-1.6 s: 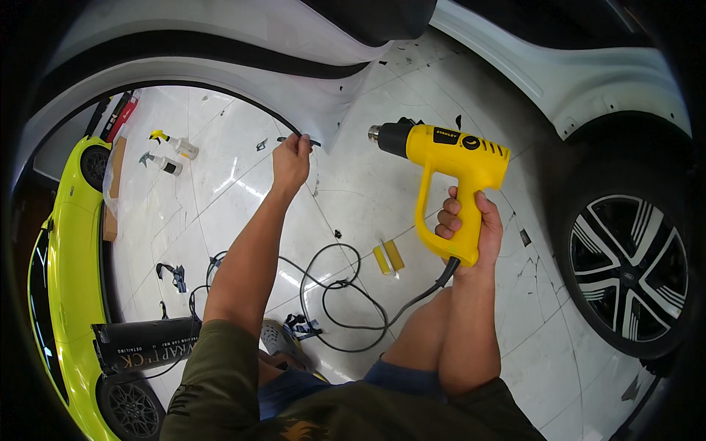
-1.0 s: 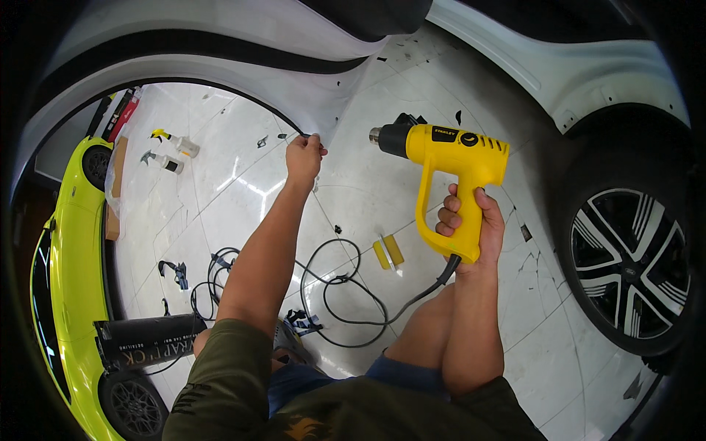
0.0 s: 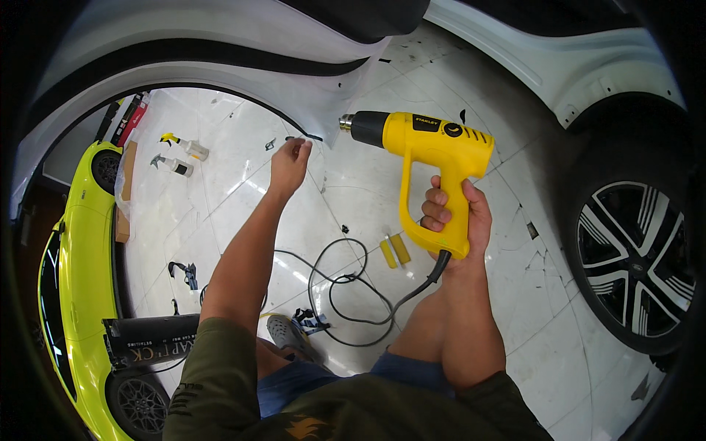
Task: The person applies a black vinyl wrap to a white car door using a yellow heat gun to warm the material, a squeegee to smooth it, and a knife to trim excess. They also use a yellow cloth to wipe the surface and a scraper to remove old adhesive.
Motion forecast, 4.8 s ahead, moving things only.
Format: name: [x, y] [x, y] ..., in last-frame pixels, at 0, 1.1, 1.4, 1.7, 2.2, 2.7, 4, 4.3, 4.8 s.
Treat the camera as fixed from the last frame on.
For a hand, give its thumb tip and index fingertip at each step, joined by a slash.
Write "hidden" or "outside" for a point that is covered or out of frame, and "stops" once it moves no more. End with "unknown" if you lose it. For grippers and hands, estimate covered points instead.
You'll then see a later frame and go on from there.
yellow heat gun: [441, 153] [423, 145] [433, 141] [455, 144] [444, 148] [402, 122] [316, 269] stops
left hand: [305, 141]/[301, 145] [291, 194]/[292, 194] [297, 129]/[285, 129] [271, 108]/[254, 110] [117, 102]/[124, 106] [103, 262]/[117, 246] unknown
right hand: [470, 183]/[443, 180] [454, 174]/[426, 171] [466, 172]/[437, 167] [484, 174]/[457, 168] [482, 182]/[450, 174] [484, 226]/[412, 209] [270, 234]/[276, 222] unknown

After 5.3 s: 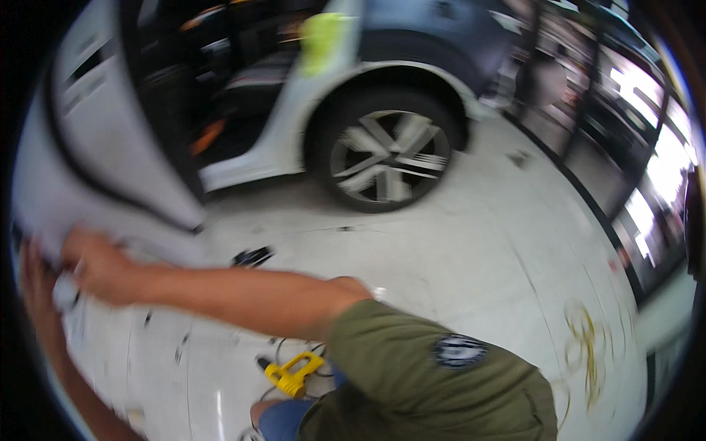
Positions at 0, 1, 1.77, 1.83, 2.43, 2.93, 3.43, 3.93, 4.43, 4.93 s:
slim metal utility knife: [307, 318] [307, 318] [307, 318] [307, 318] [307, 318] [307, 316] [261, 260] [95, 244] [79, 256] [80, 255]
left hand: [38, 263]/[34, 243] [130, 326]/[135, 309] [139, 322]/[144, 305] [126, 318]/[128, 300] unknown
right hand: [78, 276]/[75, 270] [88, 257]/[88, 249] [80, 256]/[87, 256] [81, 255]/[88, 254] [275, 274]/[278, 276] [309, 325]/[310, 319] [271, 264]/[265, 261] [134, 235]/[101, 227] [108, 241]/[74, 246] [102, 243]/[80, 246]

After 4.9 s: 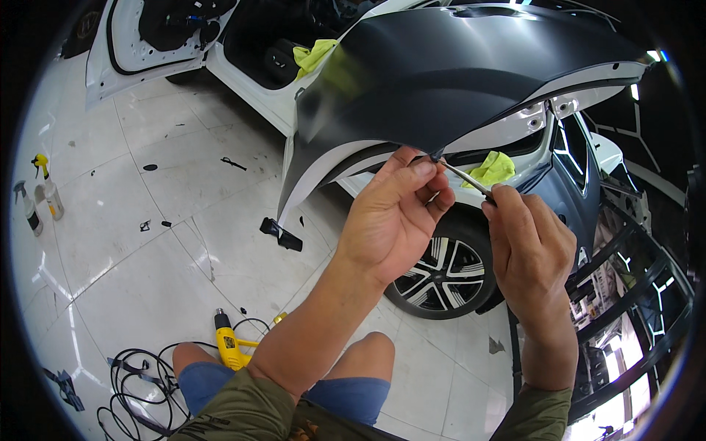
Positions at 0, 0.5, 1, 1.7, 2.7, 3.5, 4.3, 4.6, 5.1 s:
slim metal utility knife: [477, 185] [476, 183] [478, 185] [478, 183] [480, 186] [489, 215] [388, 192] [389, 173] [418, 155]
left hand: [415, 161]/[419, 154] [416, 156]/[420, 152] [417, 158]/[423, 157] [415, 155]/[424, 156] [417, 155]/[425, 156] [393, 178]/[401, 157] unknown
right hand: [490, 212]/[498, 195] [494, 220]/[494, 188] [494, 218]/[496, 187] [491, 218]/[495, 186] [493, 221]/[495, 187] [497, 248]/[500, 211] [396, 217]/[417, 195] [401, 208]/[426, 191] [425, 177]/[420, 154]

